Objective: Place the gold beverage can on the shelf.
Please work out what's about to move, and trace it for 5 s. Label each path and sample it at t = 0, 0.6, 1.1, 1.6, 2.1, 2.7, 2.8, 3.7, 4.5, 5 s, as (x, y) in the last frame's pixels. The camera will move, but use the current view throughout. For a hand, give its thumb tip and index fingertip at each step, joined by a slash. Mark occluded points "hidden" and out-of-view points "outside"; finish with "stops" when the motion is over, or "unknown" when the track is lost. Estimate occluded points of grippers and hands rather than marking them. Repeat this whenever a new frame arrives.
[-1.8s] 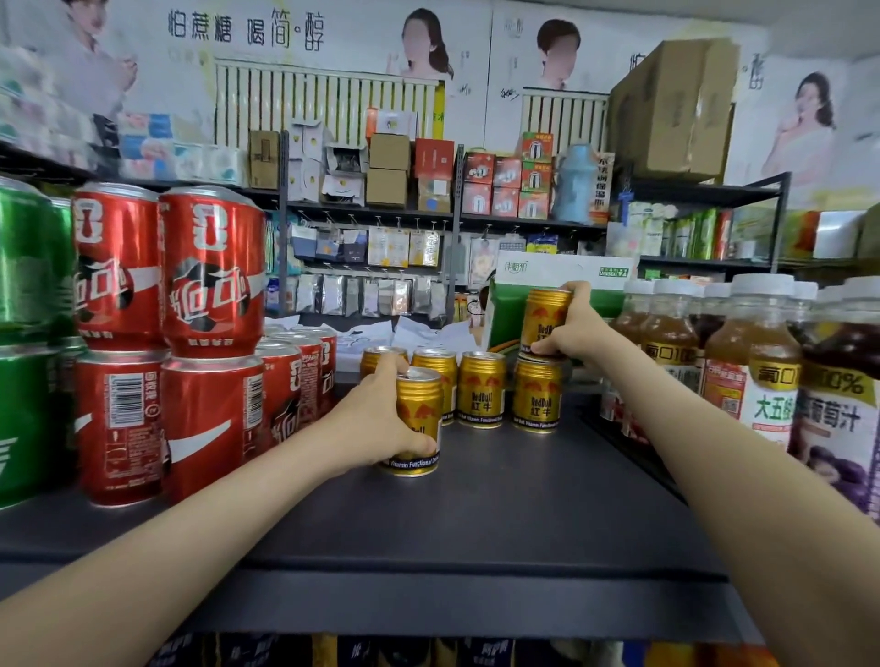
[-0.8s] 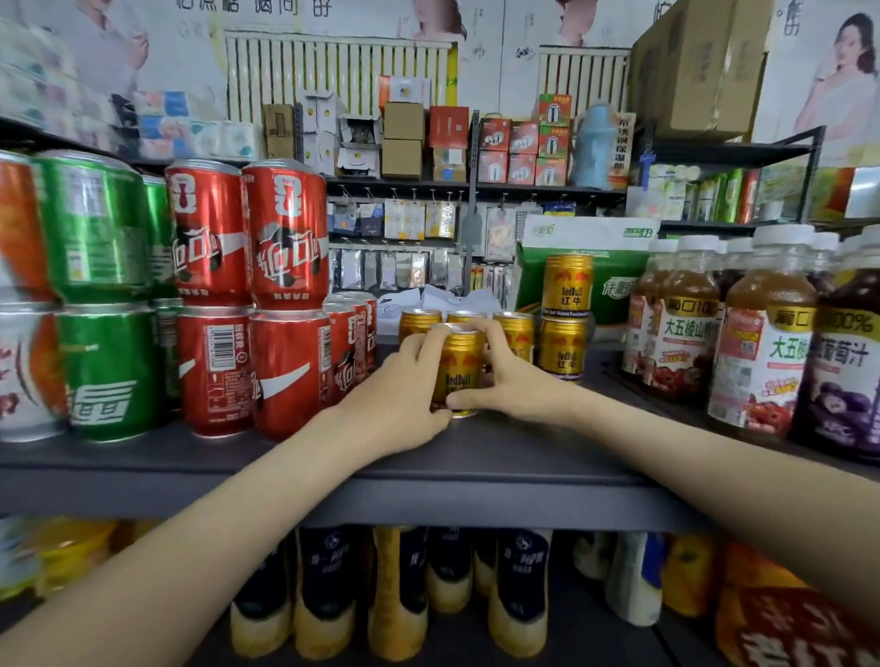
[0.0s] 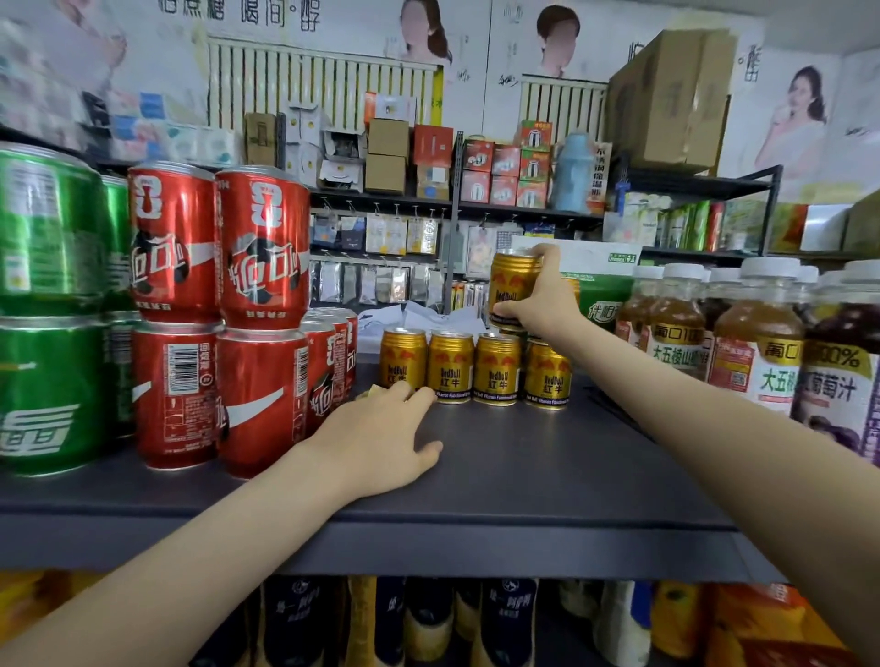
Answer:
gold Red Bull can: (513, 292) (492, 303) (490, 300) (492, 301) (495, 303) (495, 304) (494, 304) (500, 304) stops
left hand: (450, 432)/(443, 385) (446, 435)/(439, 430) (445, 436)/(438, 431) (462, 454)/(449, 434) (462, 453)/(448, 436) (463, 455)/(447, 435) (462, 455)/(448, 435) (464, 456)/(454, 431) (464, 456)/(452, 434) (463, 454)/(447, 424)
right hand: (494, 307)/(526, 253) (481, 322)/(508, 263) (481, 319)/(511, 260) (490, 317)/(509, 265) (481, 318)/(507, 268) (483, 314)/(506, 265) (482, 310)/(507, 268) (475, 293)/(491, 271) (502, 295)/(499, 265) (493, 337)/(498, 284)

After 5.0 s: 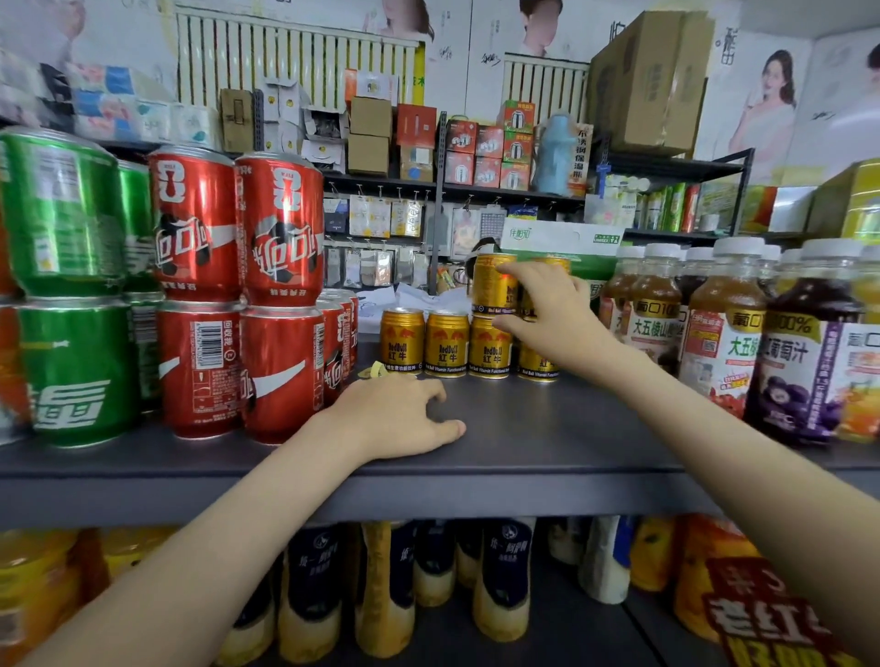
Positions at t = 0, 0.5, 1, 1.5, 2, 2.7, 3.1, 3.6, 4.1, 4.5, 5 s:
gold Red Bull can: hidden hidden outside outside outside outside outside outside outside (371, 436) (426, 390)
gold Red Bull can: hidden hidden outside outside outside outside outside hidden outside (526, 403) (506, 382)
left hand: (468, 418)/(450, 394) outside outside outside outside outside outside unknown
right hand: (492, 313)/(496, 263) outside outside outside outside outside outside unknown

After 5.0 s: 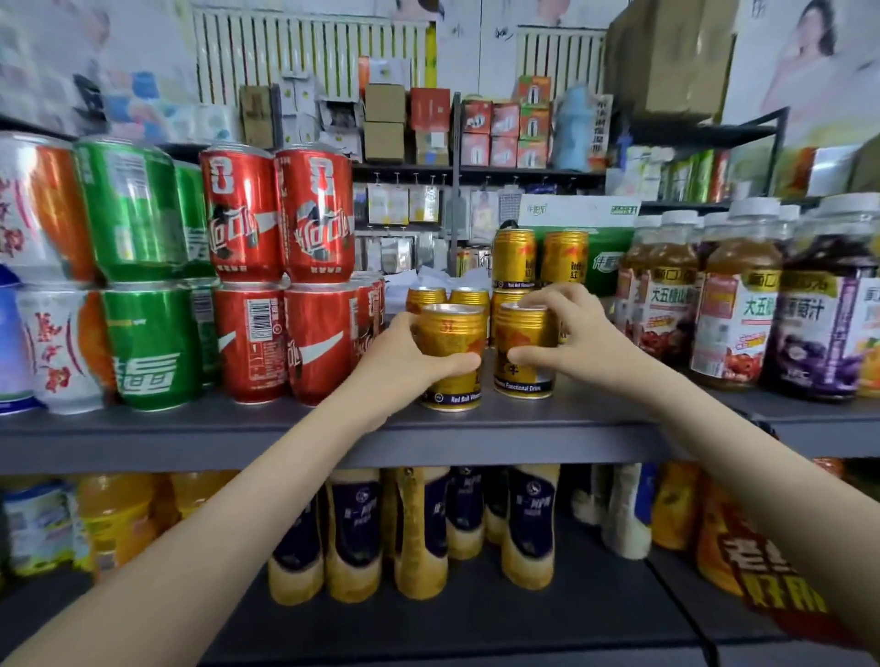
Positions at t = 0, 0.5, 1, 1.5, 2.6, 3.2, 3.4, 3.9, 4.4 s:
gold Red Bull can: (451, 356) (455, 346) (455, 345) (455, 346) (448, 344) (440, 341) (454, 346) (471, 316) (470, 253)
gold Red Bull can: (525, 349) (521, 347) (504, 259) (452, 248) (424, 259) stops
left hand: (484, 355)/(441, 308) (483, 386)/(451, 287) (484, 385)/(450, 287) (482, 383)/(455, 290) (475, 380)/(444, 290) (475, 381)/(421, 277) (471, 383)/(430, 303) (466, 376)/(441, 337) (466, 372)/(446, 356)
right hand: (511, 355)/(517, 306) (511, 373)/(506, 300) (494, 275)/(503, 216) (441, 261)/(449, 211) (417, 270)/(420, 223) (439, 321)/(408, 297) (444, 339)/(438, 303) (459, 321)/(478, 277) (455, 260)/(469, 220)

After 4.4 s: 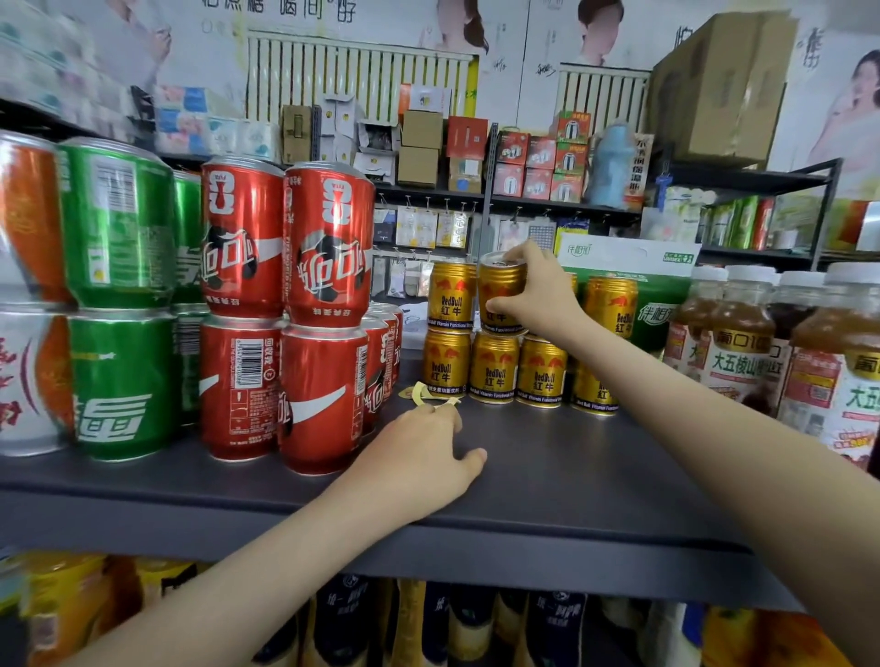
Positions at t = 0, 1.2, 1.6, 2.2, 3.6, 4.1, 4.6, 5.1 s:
left hand: (490, 441)/(467, 414) (495, 446)/(471, 425) (491, 448)/(466, 428) outside unknown
right hand: (486, 300)/(505, 257) (494, 292)/(500, 255) (495, 330)/(502, 277) outside outside unknown

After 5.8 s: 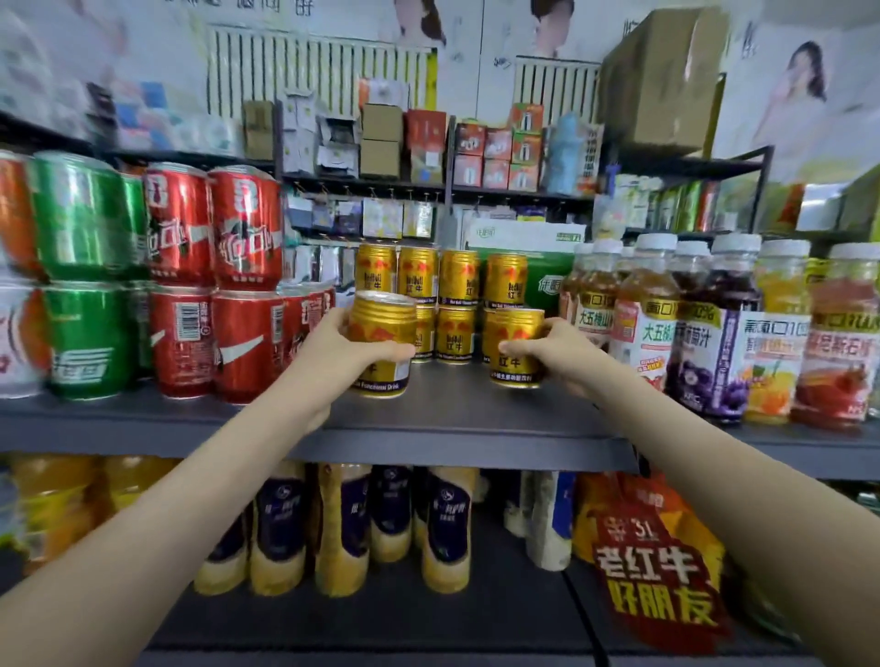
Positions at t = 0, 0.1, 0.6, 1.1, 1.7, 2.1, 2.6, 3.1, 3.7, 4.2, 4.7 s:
gold Red Bull can: (381, 344) (385, 350) (416, 361) (424, 364) (523, 283) (511, 284) (507, 283) (510, 284) (510, 284) hidden hidden
left hand: (421, 345)/(386, 312) (422, 352)/(384, 317) (461, 362)/(419, 339) (466, 392)/(430, 352) (461, 387)/(438, 359) (458, 395)/(435, 382) (456, 394)/(437, 386) (454, 395)/(435, 389) outside outside outside
right hand: (496, 351)/(513, 331) (496, 359)/(508, 334) (503, 350)/(504, 329) (457, 333)/(470, 315) (495, 281)/(523, 265) (493, 278)/(512, 266) (483, 314)/(509, 292) (494, 327)/(526, 292) outside/(704, 637) outside outside

